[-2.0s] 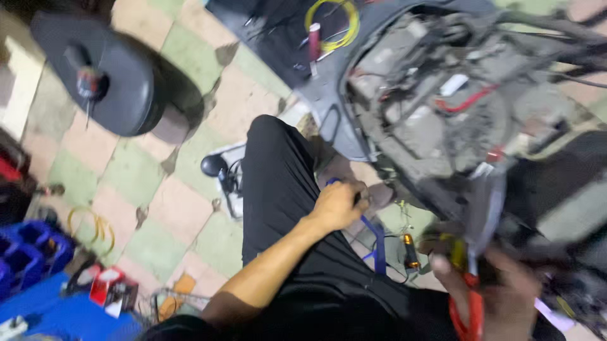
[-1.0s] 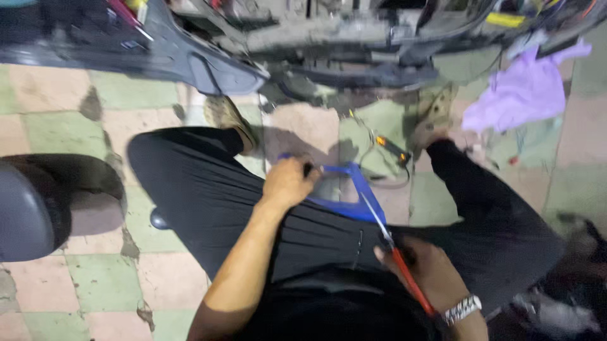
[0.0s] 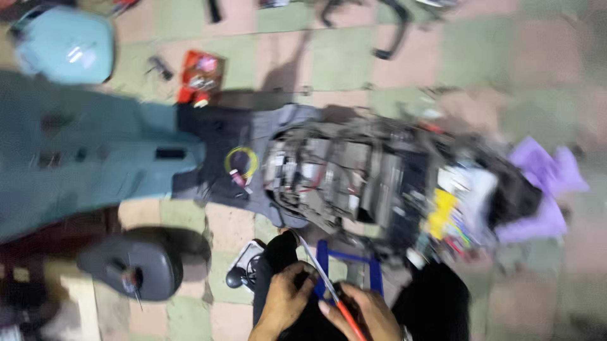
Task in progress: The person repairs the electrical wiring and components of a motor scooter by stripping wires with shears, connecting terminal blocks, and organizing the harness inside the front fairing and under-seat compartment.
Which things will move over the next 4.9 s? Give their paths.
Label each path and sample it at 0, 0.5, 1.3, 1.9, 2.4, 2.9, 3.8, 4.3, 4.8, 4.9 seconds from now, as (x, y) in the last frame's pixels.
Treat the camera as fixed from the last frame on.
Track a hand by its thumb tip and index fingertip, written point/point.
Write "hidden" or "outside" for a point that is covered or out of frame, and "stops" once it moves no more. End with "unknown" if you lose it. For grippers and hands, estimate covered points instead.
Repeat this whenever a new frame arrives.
scissors with red and yellow handles: (334, 296) outside outside outside outside outside outside outside outside outside
multicolored wire bundle with white connector: hidden hidden (378, 331) (378, 331) (378, 331) outside outside outside outside outside
left hand: (314, 281)/(312, 273) (429, 312)/(420, 306) outside/(292, 330) outside (375, 319)/(378, 317) (393, 325)/(395, 325) outside outside outside outside
right hand: (323, 306)/(330, 299) outside outside outside outside (352, 340)/(352, 337) outside outside outside outside

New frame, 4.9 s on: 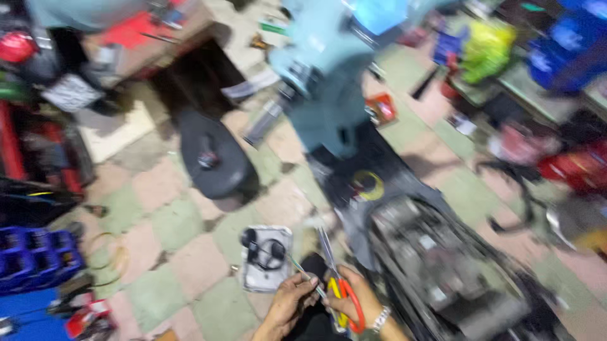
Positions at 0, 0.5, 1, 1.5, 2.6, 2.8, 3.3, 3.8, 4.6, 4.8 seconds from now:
scissors with red and yellow handles: (340, 284) (268, 151) (275, 116) (267, 103) outside outside outside outside outside outside
multicolored wire bundle with white connector: (307, 278) (225, 140) (248, 83) (262, 61) outside outside outside outside outside outside
left hand: (314, 277)/(316, 280) (219, 141)/(226, 144) (243, 74)/(247, 79) (264, 45)/(266, 51) outside outside outside outside outside outside
right hand: (324, 300)/(327, 278) (260, 166)/(261, 153) (264, 122)/(265, 119) (255, 102)/(262, 101) outside outside outside outside outside outside

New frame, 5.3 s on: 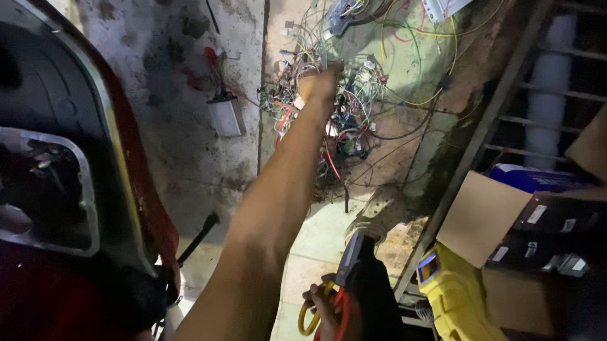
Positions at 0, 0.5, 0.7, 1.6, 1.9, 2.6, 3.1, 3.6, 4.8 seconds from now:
scissors with red and yellow handles: (335, 289) (314, 297) (302, 234) outside hidden outside outside outside outside
multicolored wire bundle with white connector: (322, 59) (227, 173) (225, 161) outside hidden outside outside outside outside
left hand: (339, 66)/(329, 73) (239, 172)/(239, 173) (235, 183)/(238, 182) outside unknown
right hand: (315, 288)/(325, 281) (297, 299)/(297, 285) (291, 236)/(291, 240) outside unknown

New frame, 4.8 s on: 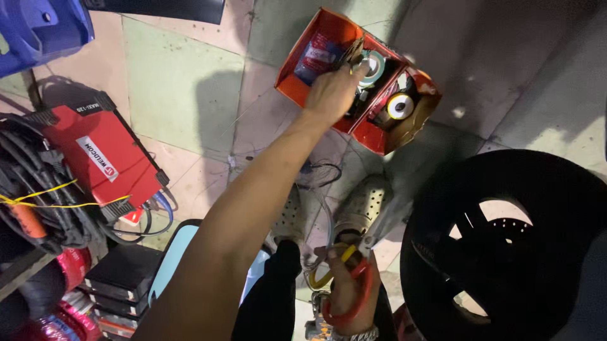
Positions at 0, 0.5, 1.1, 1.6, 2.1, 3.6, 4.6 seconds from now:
scissors with red and yellow handles: (358, 258) (339, 248) (337, 249) (338, 250) (338, 245) (336, 240) (341, 247)
multicolored wire bundle with white connector: (328, 227) (310, 216) (309, 218) (313, 226) (310, 219) (309, 221) (313, 228)
teal tape roll: (370, 67) (366, 70) (314, 64) stops
yellow and white solder spool: (400, 107) (400, 107) (400, 107) (400, 107) (400, 107) (400, 107) (336, 95)
left hand: (351, 84)/(357, 73) (357, 86)/(361, 80) (319, 87)/(311, 73) (356, 107)/(363, 84) (328, 106)/(326, 81) (352, 99)/(350, 83) (364, 111)/(366, 94)
right hand: (334, 255)/(341, 246) (312, 249)/(323, 234) (315, 248)/(321, 234) (315, 248)/(320, 240) (315, 247)/(322, 235) (313, 244)/(316, 239) (320, 250)/(324, 238)

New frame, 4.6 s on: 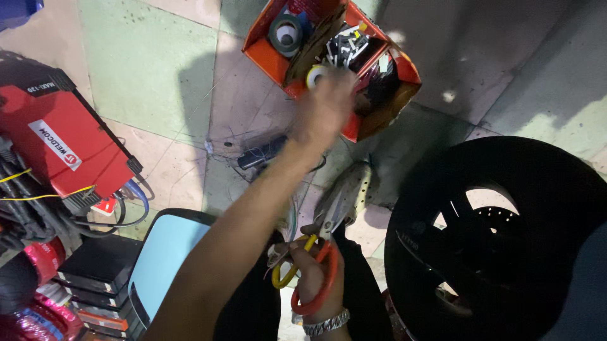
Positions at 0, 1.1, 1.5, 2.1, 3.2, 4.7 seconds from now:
scissors with red and yellow handles: (321, 242) (323, 244) (320, 244) (323, 244) (328, 250) (339, 247)
multicolored wire bundle with white connector: (291, 223) (295, 233) (292, 227) hidden (295, 257) (314, 224)
left hand: (348, 96)/(350, 76) (377, 110)/(376, 100) (352, 134)/(355, 128) (363, 112)/(369, 104) (371, 137)/(374, 122) (356, 121)/(355, 123)
right hand: (298, 246)/(303, 233) (301, 249)/(304, 236) (297, 246)/(303, 234) (298, 248)/(302, 234) (307, 250)/(311, 236) (319, 241)/(318, 239)

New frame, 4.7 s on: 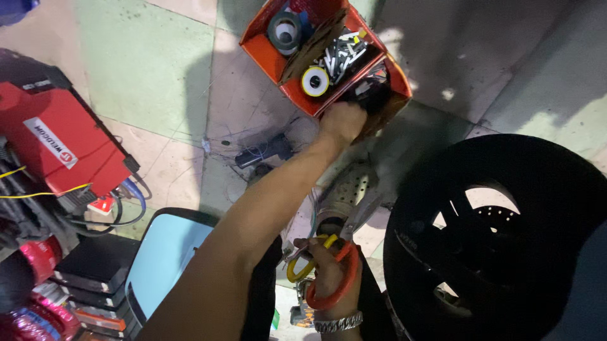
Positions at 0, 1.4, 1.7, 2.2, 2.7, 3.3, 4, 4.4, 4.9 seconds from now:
scissors with red and yellow handles: (337, 246) (340, 247) (346, 247) (352, 246) (350, 248) (349, 244) (345, 245) (354, 244) (340, 298)
multicolored wire bundle with white connector: (311, 223) (314, 228) (319, 229) (323, 232) (322, 231) (323, 221) (316, 218) (325, 214) (303, 257)
left hand: (355, 119)/(354, 121) (359, 97)/(359, 82) (399, 144)/(392, 106) (406, 149)/(407, 104) (348, 158)/(343, 137) (353, 134)/(349, 133) (352, 125)/(350, 123) (362, 112)/(361, 113) (276, 243)/(289, 217)
right hand: (316, 241)/(315, 238) (319, 241)/(320, 235) (322, 245)/(327, 231) (327, 246)/(333, 231) (326, 244)/(332, 229) (325, 240)/(329, 230) (321, 243)/(325, 234) (330, 242)/(331, 236) (306, 299)/(322, 283)

